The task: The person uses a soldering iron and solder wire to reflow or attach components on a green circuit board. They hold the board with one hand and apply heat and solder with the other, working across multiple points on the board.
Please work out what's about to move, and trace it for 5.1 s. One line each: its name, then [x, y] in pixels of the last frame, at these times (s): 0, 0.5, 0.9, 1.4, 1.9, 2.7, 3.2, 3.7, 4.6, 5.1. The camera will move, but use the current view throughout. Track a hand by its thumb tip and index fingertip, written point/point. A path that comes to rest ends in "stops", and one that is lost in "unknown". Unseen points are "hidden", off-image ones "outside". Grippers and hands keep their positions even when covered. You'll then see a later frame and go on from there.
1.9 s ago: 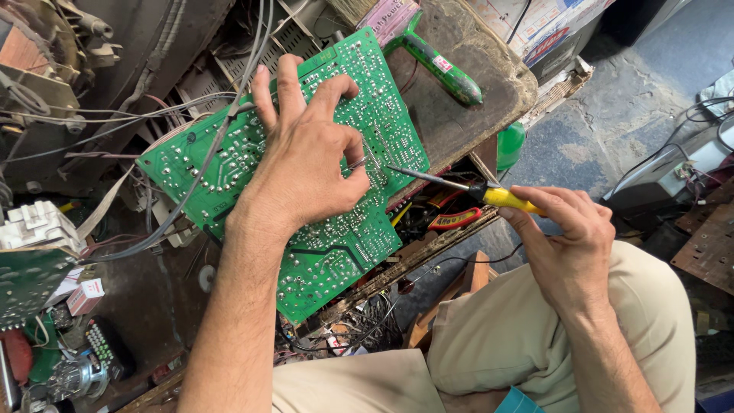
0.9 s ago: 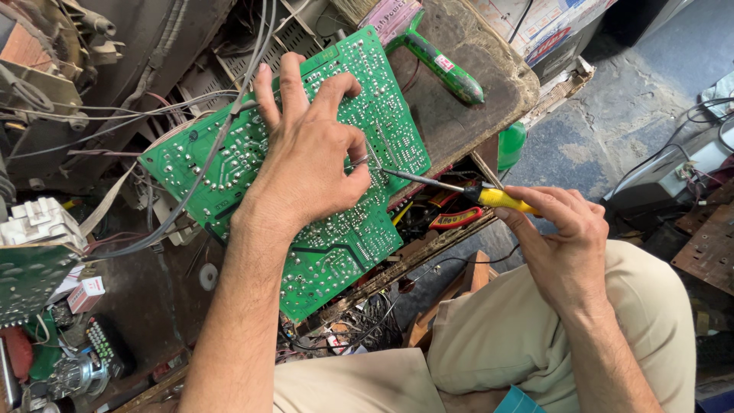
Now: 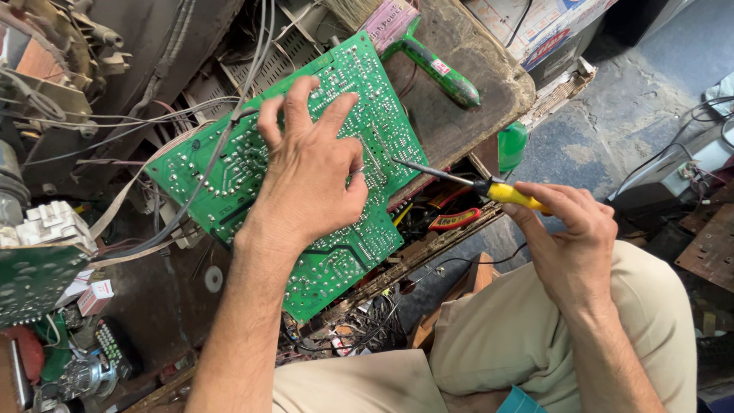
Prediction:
right hand: [508, 208]/[520, 186] [501, 212]/[510, 191] stops

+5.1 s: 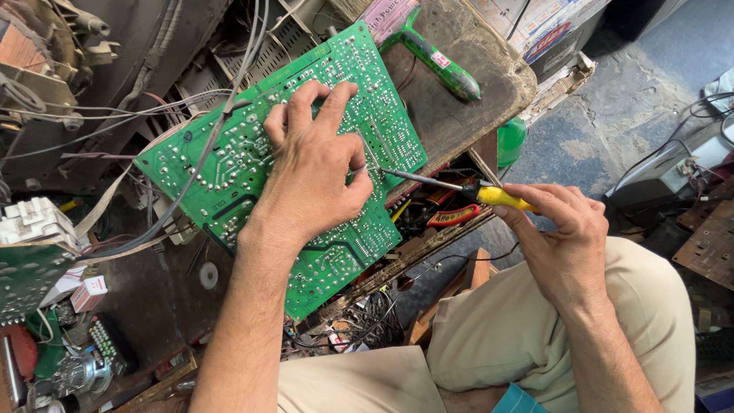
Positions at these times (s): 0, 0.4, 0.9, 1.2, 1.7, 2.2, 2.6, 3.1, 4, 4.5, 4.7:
yellow-handled soldering iron: [482, 194] [489, 193] [484, 194] [484, 195] [496, 189] [500, 184] [506, 188] [488, 172] [511, 162] [517, 148] [491, 158]
green circuit board: [290, 168] [291, 168] [292, 168] [291, 169] [293, 171] [290, 174] [307, 166] [305, 136] [310, 165] [313, 170] [315, 170]
thin solder wire: [361, 169] [360, 170] [361, 170] [361, 171] [355, 162] [348, 155] [328, 153] [309, 151] [350, 150] [358, 153] [360, 154]
left hand: [358, 176]/[351, 178] [358, 177]/[351, 180] [358, 177]/[353, 178] [358, 177]/[353, 178] [356, 166]/[347, 165] [343, 160]/[339, 152] [366, 160]/[363, 138] [320, 148]/[316, 137] [357, 146]/[349, 143] [358, 150]/[355, 140] [358, 154]/[355, 146]
right hand: [498, 210]/[507, 188] [503, 210]/[515, 189] [500, 211]/[509, 189] [499, 210]/[508, 188] [510, 206]/[523, 187] [513, 201]/[528, 180] [510, 204]/[532, 179] [501, 195]/[517, 174] [525, 177]/[539, 151] [531, 165]/[547, 140] [509, 172]/[522, 148]

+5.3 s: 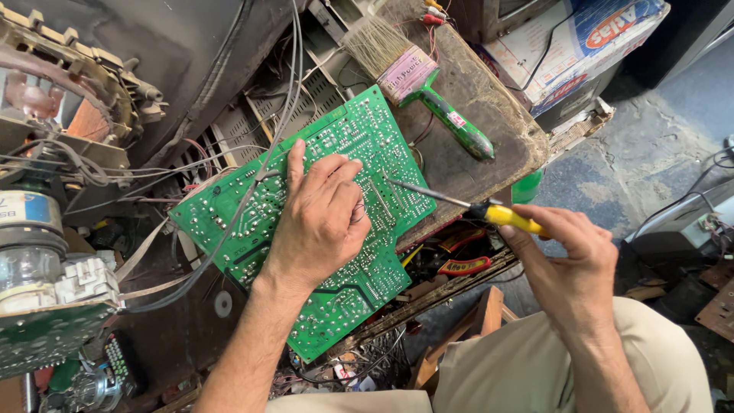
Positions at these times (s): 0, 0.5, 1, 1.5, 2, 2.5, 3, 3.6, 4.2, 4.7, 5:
yellow-handled soldering iron: [489, 213] [486, 227] [476, 227] [470, 229] [467, 229] [467, 231] [477, 228] [468, 230] stops
green circuit board: [315, 221] [308, 226] [305, 229] stops
thin solder wire: [360, 209] [350, 221] stops
left hand: [354, 202]/[355, 196] [353, 219]/[347, 218] stops
right hand: [506, 227]/[518, 205] [504, 244]/[513, 221] [490, 244]/[502, 224] [485, 244]/[494, 224] [482, 246]/[492, 224] [481, 246]/[491, 225] [492, 243]/[503, 223] [484, 246]/[493, 225] stops

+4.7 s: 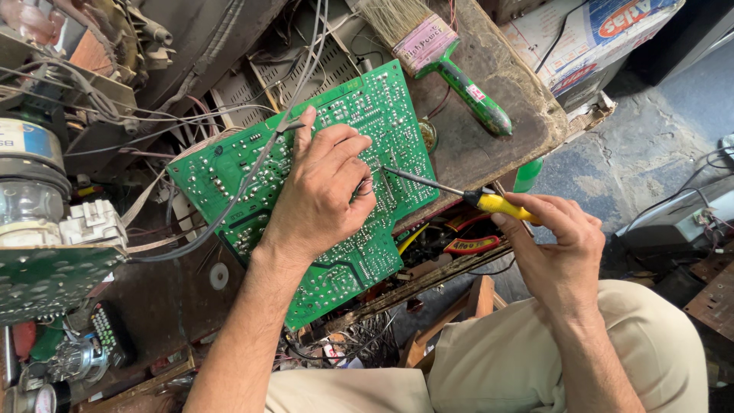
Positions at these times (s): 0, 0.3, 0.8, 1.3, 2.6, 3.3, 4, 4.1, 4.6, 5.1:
yellow-handled soldering iron: [483, 201] [481, 200] [482, 201] [482, 200] [484, 202] [481, 202] [516, 188] [533, 177] [424, 115] [433, 110]
thin solder wire: [361, 184] [364, 181] [360, 183] [364, 180] [366, 180] [366, 180] [365, 182] [366, 182] [372, 182] [386, 184]
left hand: [366, 180]/[362, 180] [365, 179]/[361, 180] [364, 180]/[359, 179] [367, 181]/[362, 180] [369, 181]/[363, 181] [368, 179]/[362, 181] [371, 181]/[361, 181] [371, 181]/[362, 179] [375, 185]/[368, 177] [383, 188]/[366, 184]
right hand: [497, 216]/[509, 195] [495, 217]/[506, 196] [497, 217]/[510, 194] [498, 217]/[509, 196] [499, 216]/[511, 196] [497, 218]/[509, 196] [526, 207]/[538, 186] [530, 203]/[535, 181] [390, 169]/[410, 143] [396, 174]/[416, 143]

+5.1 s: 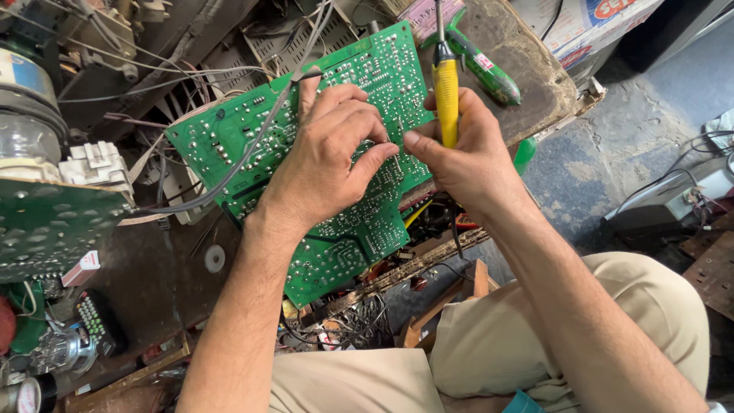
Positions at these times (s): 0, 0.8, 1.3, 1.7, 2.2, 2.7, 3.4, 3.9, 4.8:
yellow-handled soldering iron: [445, 69] [487, 71] [507, 85] [575, 129] [519, 157] [534, 141] [556, 148] [504, 155] [537, 175]
green circuit board: [312, 162] [317, 162] [315, 159] [324, 157] [335, 148] [325, 149] [329, 147] [328, 149] [339, 142]
thin solder wire: [397, 147] [403, 143] [381, 130] [377, 128] [370, 131] [365, 131] [361, 134] [360, 127] [390, 137]
left hand: [394, 149]/[377, 145] [390, 147]/[380, 134] [380, 135]/[369, 127] [377, 131]/[371, 118] [369, 134]/[362, 124] [363, 131]/[367, 83] [363, 137]/[352, 132] [358, 127]/[368, 82] [389, 137]/[381, 130]
right hand: [407, 138]/[426, 106] [437, 136]/[460, 106] [488, 129]/[510, 105] [583, 156]/[603, 129] [535, 174]/[550, 151] [543, 159]/[561, 136] [571, 166]/[586, 144] [516, 170]/[533, 149] [550, 191]/[566, 171]

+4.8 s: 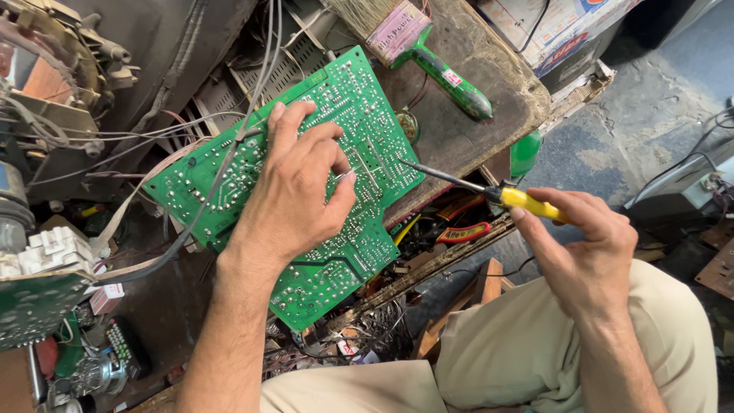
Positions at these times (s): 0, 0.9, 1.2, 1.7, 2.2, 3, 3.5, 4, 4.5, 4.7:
yellow-handled soldering iron: [505, 196] [486, 198] [484, 197] stops
right hand: [519, 212]/[534, 191] [499, 212]/[513, 192] [496, 211]/[511, 192] stops

